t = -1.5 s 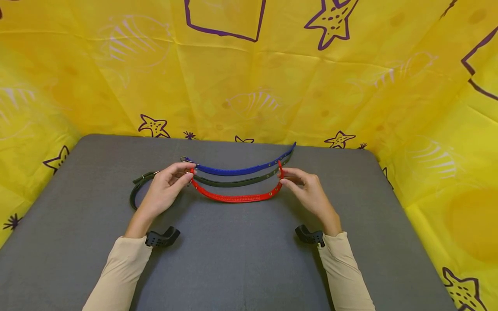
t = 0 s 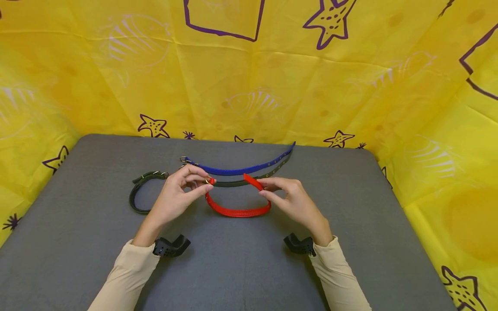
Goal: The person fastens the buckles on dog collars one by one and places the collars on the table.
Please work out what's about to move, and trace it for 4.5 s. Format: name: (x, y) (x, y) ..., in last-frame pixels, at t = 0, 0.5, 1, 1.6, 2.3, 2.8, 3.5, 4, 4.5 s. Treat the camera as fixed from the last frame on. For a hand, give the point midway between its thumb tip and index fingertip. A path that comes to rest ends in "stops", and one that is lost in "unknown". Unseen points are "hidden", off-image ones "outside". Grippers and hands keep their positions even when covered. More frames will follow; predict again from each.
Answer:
left hand: (205, 184) (214, 190) (221, 198) (223, 200) (225, 199) (224, 198) (228, 204) (222, 199) (224, 197)
right hand: (256, 191) (247, 196) (243, 199) (243, 202) (241, 205) (245, 204) (238, 207) (241, 202) (246, 201)

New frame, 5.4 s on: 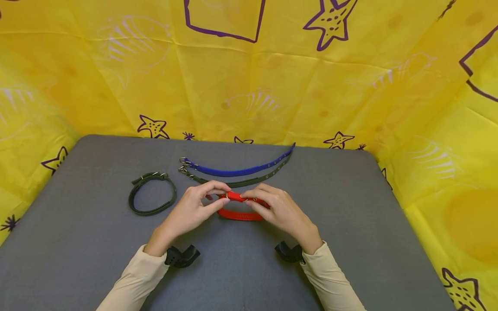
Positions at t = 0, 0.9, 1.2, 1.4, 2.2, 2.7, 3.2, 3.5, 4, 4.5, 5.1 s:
left hand: (227, 199) (228, 203) (227, 205) (225, 205) (227, 203) (220, 203) (219, 209) (225, 206) (222, 210) (222, 215) (227, 213)

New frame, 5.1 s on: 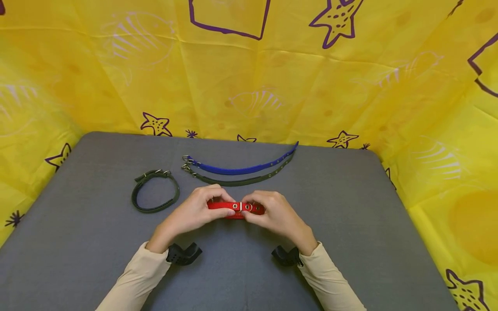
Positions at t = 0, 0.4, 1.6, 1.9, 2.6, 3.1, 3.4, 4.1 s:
red dog collar: (236, 210) (236, 211) (240, 214) (239, 219) (233, 224) stops
left hand: (231, 212) (224, 206) (233, 206) (235, 207) (236, 204) stops
right hand: (240, 211) (242, 207) stops

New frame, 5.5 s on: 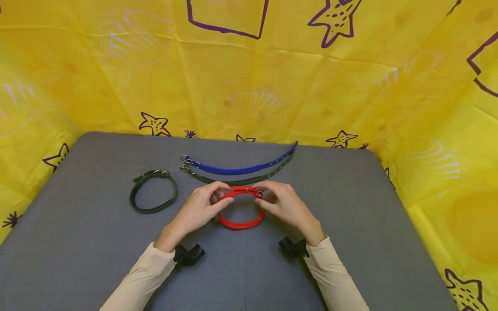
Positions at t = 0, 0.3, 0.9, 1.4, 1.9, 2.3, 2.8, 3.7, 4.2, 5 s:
red dog collar: (240, 225) (258, 223) (290, 211) (314, 206) (322, 199) stops
dark green dog collar: (237, 182) (237, 182) (237, 182) (237, 182) (237, 182) (237, 182) (236, 188) (240, 202) (241, 206) (243, 218)
left hand: (229, 198) (222, 195) (202, 182) (186, 170) (181, 165) (185, 167) (187, 170) (189, 166) (194, 166) (207, 170)
right hand: (250, 197) (270, 191) (305, 183) (327, 181) (323, 168) (291, 165) (275, 176) (279, 178) (283, 170) (275, 175)

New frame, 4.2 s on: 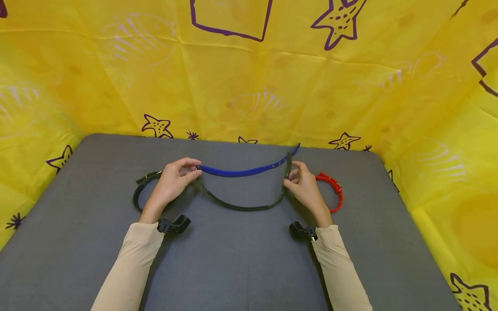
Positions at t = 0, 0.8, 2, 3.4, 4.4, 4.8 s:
dark green dog collar: (244, 208) (246, 220) (244, 231) stops
left hand: (196, 168) (209, 172) (227, 189) (228, 186) (236, 196) (236, 196)
right hand: (286, 172) (278, 177) (258, 197) (256, 199) (250, 202) (250, 202)

